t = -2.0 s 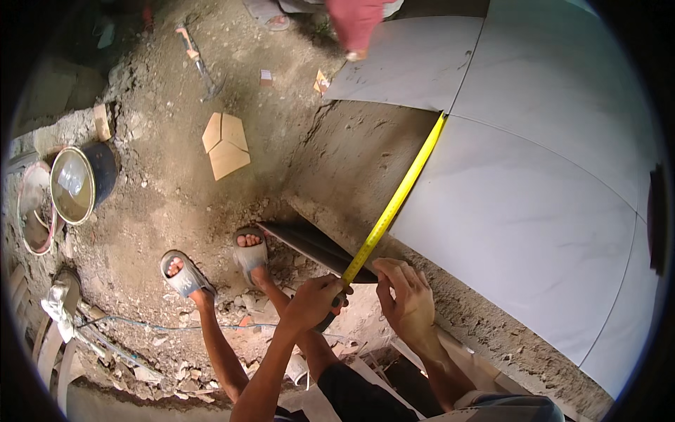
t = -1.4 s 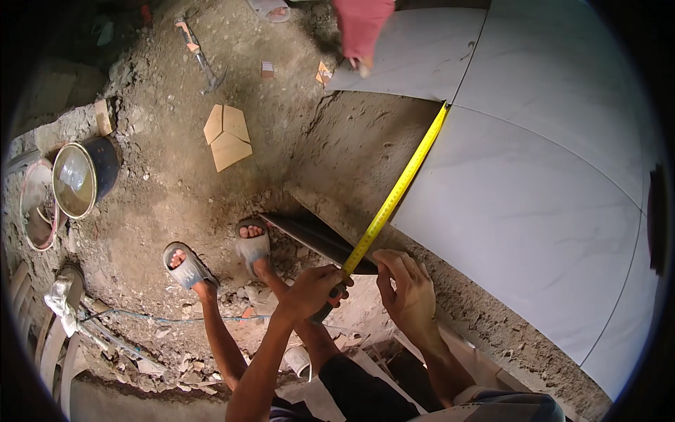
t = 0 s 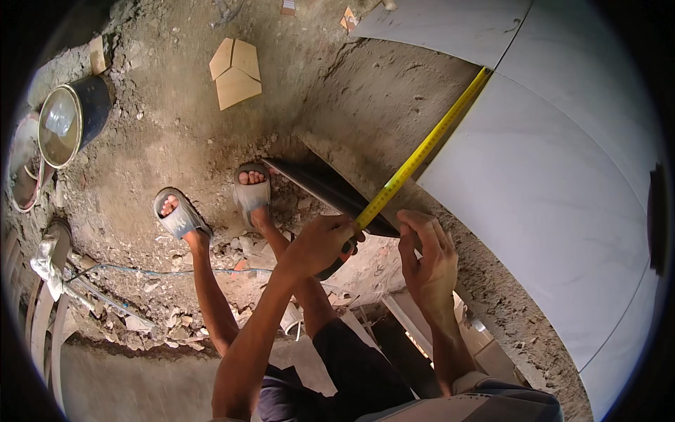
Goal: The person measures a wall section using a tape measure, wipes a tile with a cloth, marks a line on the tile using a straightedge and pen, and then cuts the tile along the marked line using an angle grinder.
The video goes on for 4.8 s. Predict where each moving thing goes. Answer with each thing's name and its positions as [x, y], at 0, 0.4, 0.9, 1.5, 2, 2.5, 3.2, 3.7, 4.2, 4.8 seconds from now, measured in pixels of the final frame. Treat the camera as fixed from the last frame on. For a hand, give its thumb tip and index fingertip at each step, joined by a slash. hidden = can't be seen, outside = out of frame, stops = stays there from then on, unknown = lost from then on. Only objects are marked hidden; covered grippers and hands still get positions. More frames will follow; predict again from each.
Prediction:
tape measure with yellow blade: [341, 251] [343, 251] [329, 267] [286, 375] [280, 370] [248, 361] [247, 359] [252, 358] [253, 357] [251, 345]
left hand: [351, 229]/[356, 239] [354, 229]/[355, 240] [340, 237]/[343, 250] [291, 371]/[289, 348] [280, 378]/[261, 348] [242, 354]/[231, 336] [238, 357]/[229, 342] [246, 354]/[243, 342] [242, 355]/[234, 339] [268, 351]/[234, 333]
right hand: [407, 231]/[408, 217] [408, 230]/[408, 216] [405, 229]/[410, 216] [352, 278]/[330, 274] [272, 334]/[260, 328] [294, 326]/[299, 303] [294, 315]/[303, 294] [294, 314]/[303, 293] [288, 295]/[306, 263] [564, 40]/[554, 30]

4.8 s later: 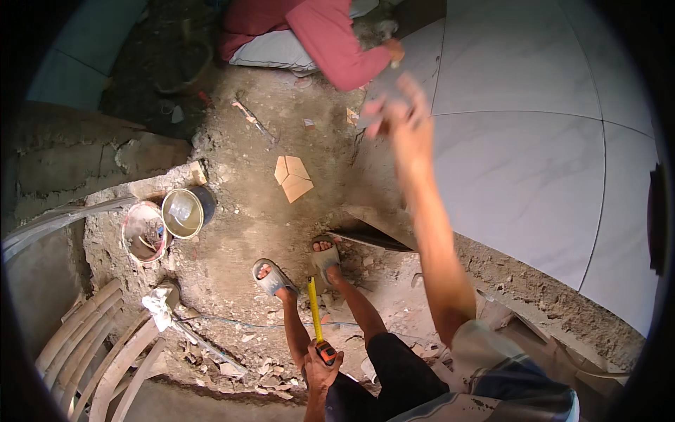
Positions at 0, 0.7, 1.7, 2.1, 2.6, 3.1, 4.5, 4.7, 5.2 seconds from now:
tape measure with yellow blade: [325, 352] [319, 345] [317, 346] [318, 346] [317, 348] [318, 348] [299, 271] [303, 266] [300, 264]
large white square tile: [369, 239] [369, 239] [369, 239] [369, 239] [380, 248] [380, 247] [381, 260] [378, 262] [359, 277]
left hand: [337, 356]/[312, 344] [334, 346]/[310, 334] [329, 346]/[309, 337] [331, 346]/[307, 337] [330, 345]/[308, 337] [332, 345]/[310, 337] [308, 269]/[288, 268] [312, 264]/[291, 263] [308, 268]/[296, 266]
right hand: [381, 110]/[399, 89] [368, 338]/[375, 318] [423, 269]/[436, 256] [418, 272]/[433, 257] [416, 273]/[431, 253] [422, 270]/[433, 252] [428, 281]/[419, 271] [432, 285]/[417, 272] [427, 309]/[414, 293]

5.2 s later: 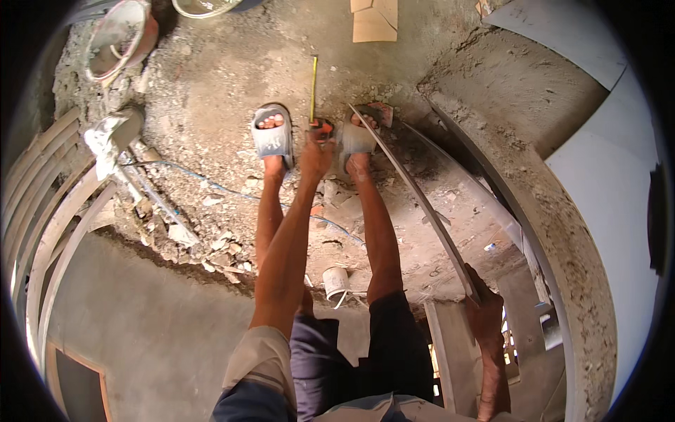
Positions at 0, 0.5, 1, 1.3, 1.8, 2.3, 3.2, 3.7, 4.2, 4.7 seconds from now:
large white square tile: [424, 203] [336, 416] [297, 371] [361, 393] [392, 412] [390, 407] [398, 364] [417, 367] [423, 355] [435, 344]
left hand: [332, 140]/[317, 130] [306, 223]/[334, 219] [239, 273]/[277, 258] [281, 373]/[312, 325] outside/[398, 412] [445, 417]/[441, 404] [443, 339]/[436, 334] [412, 385]/[417, 379] [424, 363]/[425, 361] [438, 353]/[438, 350]
right hand: [469, 294]/[469, 264] outside outside outside outside outside [409, 420]/[405, 418] [420, 391]/[418, 388] [430, 378]/[428, 376] [440, 366]/[437, 364]

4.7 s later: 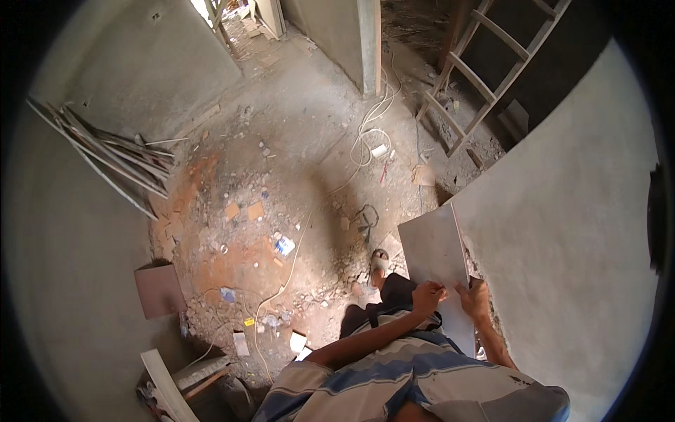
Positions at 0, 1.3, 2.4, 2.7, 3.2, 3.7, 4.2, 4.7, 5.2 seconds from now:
large white square tile: [438, 264] [425, 32] outside outside outside outside outside outside outside
left hand: [445, 290]/[441, 288] [432, 53]/[429, 55] [432, 6]/[431, 7] outside outside/[373, 2] outside outside outside outside
right hand: [457, 283]/[461, 280] [435, 34]/[438, 38] outside/[437, 2] outside outside outside outside outside outside

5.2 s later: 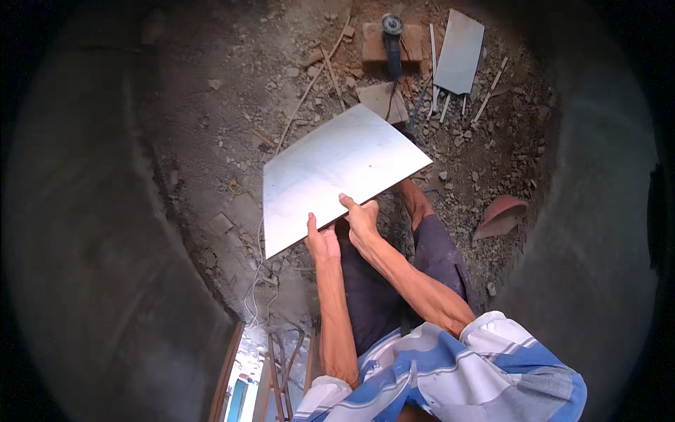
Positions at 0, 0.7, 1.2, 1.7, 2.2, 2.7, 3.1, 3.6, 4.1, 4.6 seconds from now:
large white square tile: [332, 174] [304, 179] [305, 171] [309, 168] [334, 163] [375, 143] [366, 148] [355, 146] [353, 148] [343, 146]
angle grinder: [392, 44] [412, 70] [425, 89] [448, 141] [440, 139] stops
blue cloth: [367, 153] [367, 153] [367, 153] [367, 153] [404, 151] [455, 150] [386, 162] [389, 176] [394, 184] [360, 130]
left hand: [311, 214]/[313, 207] [275, 209]/[273, 215] [271, 196]/[272, 201] [273, 188]/[272, 190] [307, 182]/[295, 189] [360, 170]/[338, 171] [352, 174]/[337, 174] [329, 168]/[319, 172] [327, 169]/[329, 175] [322, 171]/[307, 181]
right hand: [341, 198]/[347, 194] [378, 58]/[399, 46] [415, 102]/[430, 104] [433, 147]/[449, 154] [375, 156]/[373, 145] [460, 149]/[461, 140] [395, 159]/[388, 144] [393, 175]/[387, 162] [405, 180]/[404, 165] [366, 138]/[365, 126]

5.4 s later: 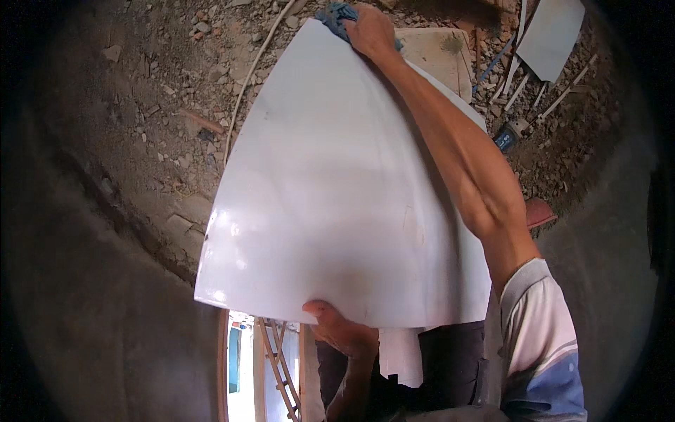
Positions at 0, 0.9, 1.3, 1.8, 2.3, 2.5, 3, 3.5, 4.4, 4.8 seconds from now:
large white square tile: [343, 185] [346, 197] [360, 185] [372, 193] [383, 192] [377, 192] [370, 186] [387, 190] [388, 196] [381, 185]
blue cloth: [343, 20] [243, 129] [403, 67] [262, 112] [313, 242] [391, 296] [223, 181] [461, 126] [420, 296] [331, 295]
left hand: [310, 298]/[318, 289] [319, 321]/[312, 277] [289, 307]/[281, 290] [277, 324]/[285, 272] [273, 333]/[289, 257] [266, 327]/[284, 254] [272, 313]/[285, 260] [285, 290]/[313, 243] [282, 285]/[305, 241] [279, 288]/[312, 245]
right hand: [318, 26]/[321, 15] [262, 143]/[257, 115] [418, 73]/[426, 58] [302, 130]/[295, 98] [352, 271]/[355, 238] [409, 326]/[411, 300] [250, 178]/[225, 152] [474, 149]/[481, 130] [449, 279]/[454, 254] [387, 256]/[381, 231]

